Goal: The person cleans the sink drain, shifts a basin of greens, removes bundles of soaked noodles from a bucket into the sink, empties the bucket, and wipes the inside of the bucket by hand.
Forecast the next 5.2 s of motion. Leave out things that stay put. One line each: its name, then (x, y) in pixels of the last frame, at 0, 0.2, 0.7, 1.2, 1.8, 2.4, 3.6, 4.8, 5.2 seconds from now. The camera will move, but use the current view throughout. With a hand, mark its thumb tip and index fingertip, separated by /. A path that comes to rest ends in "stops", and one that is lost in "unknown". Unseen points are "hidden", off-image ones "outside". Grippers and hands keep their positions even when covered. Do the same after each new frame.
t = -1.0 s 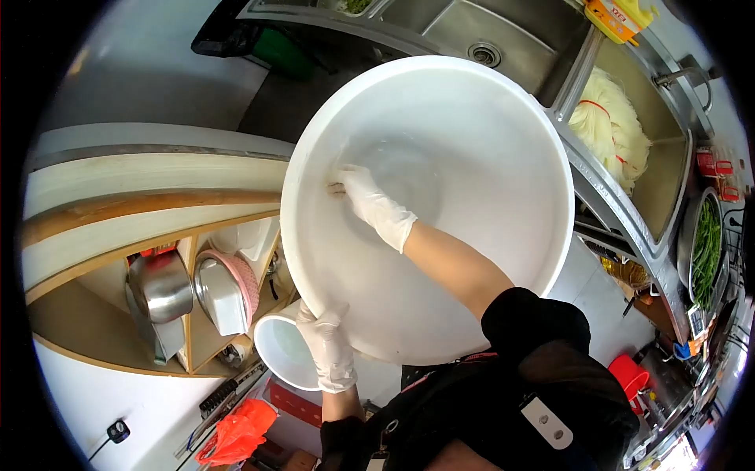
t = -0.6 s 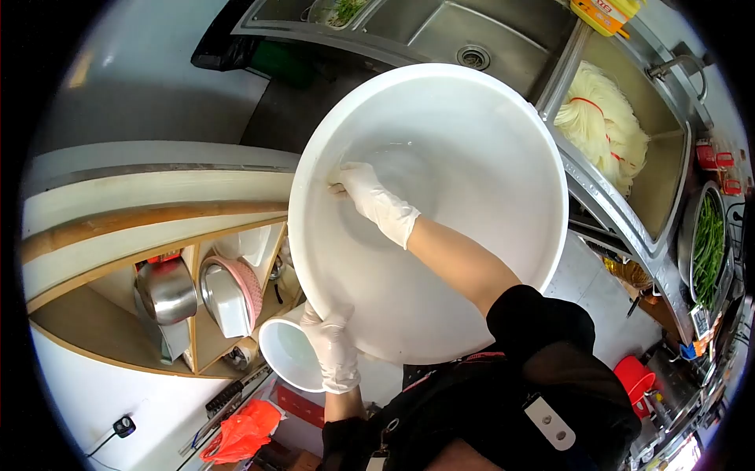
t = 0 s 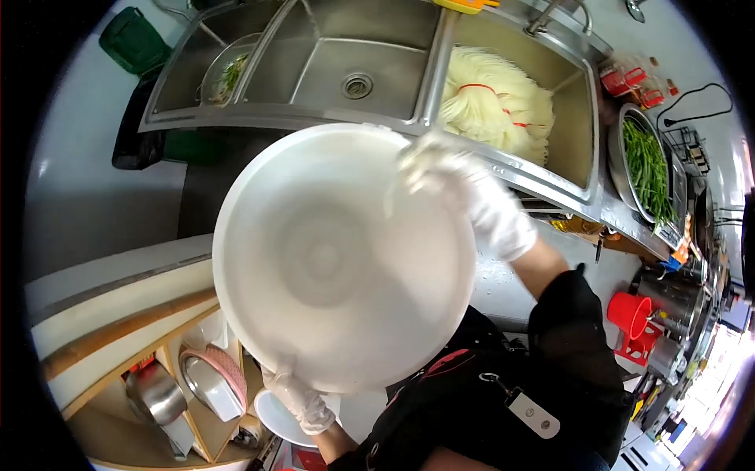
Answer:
large white plastic bucket: (342, 257) (340, 258) (318, 273) (322, 286) (315, 282) (294, 287) (162, 116) outside outside
small noodle scraps: (398, 186) (534, 61) hidden hidden hidden hidden hidden hidden hidden
left hand: (292, 358)/(274, 340) (291, 364)/(273, 345) (286, 376)/(276, 366) (310, 413)/(294, 403) (307, 408)/(287, 405) (277, 395)/(264, 383) unknown
right hand: (429, 158)/(422, 161) (549, 57)/(547, 55) (437, 134)/(432, 131) (274, 261)/(270, 261) (246, 258)/(240, 256) (343, 195)/(325, 191) (379, 68)/(367, 75) outside outside

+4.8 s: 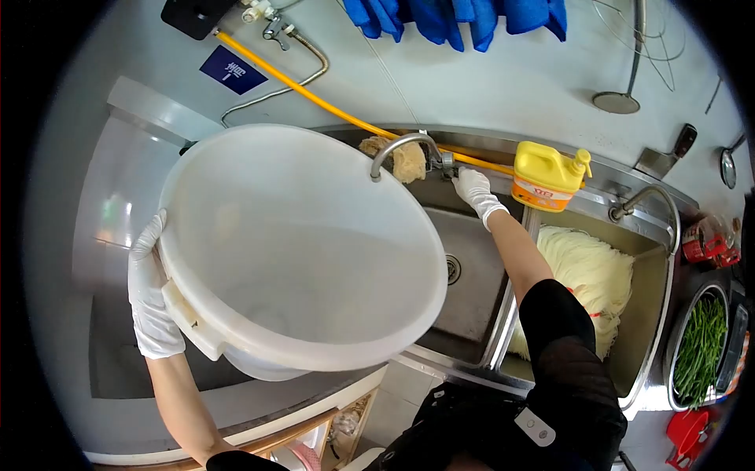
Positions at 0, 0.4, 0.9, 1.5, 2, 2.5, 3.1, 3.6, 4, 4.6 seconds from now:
large white plastic bucket: (301, 253) (312, 236) (312, 235) (317, 233) (320, 230) (318, 232) (316, 235) (306, 254) (265, 333) (278, 418)
left hand: (158, 213)/(173, 207) (173, 193)/(190, 187) (180, 186)/(195, 183) (186, 179)/(200, 179) (192, 175)/(205, 176) (191, 175)/(204, 176) (193, 177)/(199, 172) (193, 196)/(206, 200) (165, 343)/(172, 340) outside/(248, 470)
right hand: (456, 179)/(463, 176) (457, 186)/(451, 171) (456, 187)/(452, 173) (455, 188)/(452, 174) (455, 187)/(455, 179) (455, 190)/(457, 184) (449, 179)/(457, 178) (414, 230)/(423, 213) (387, 266)/(383, 253) (379, 360)/(375, 342)

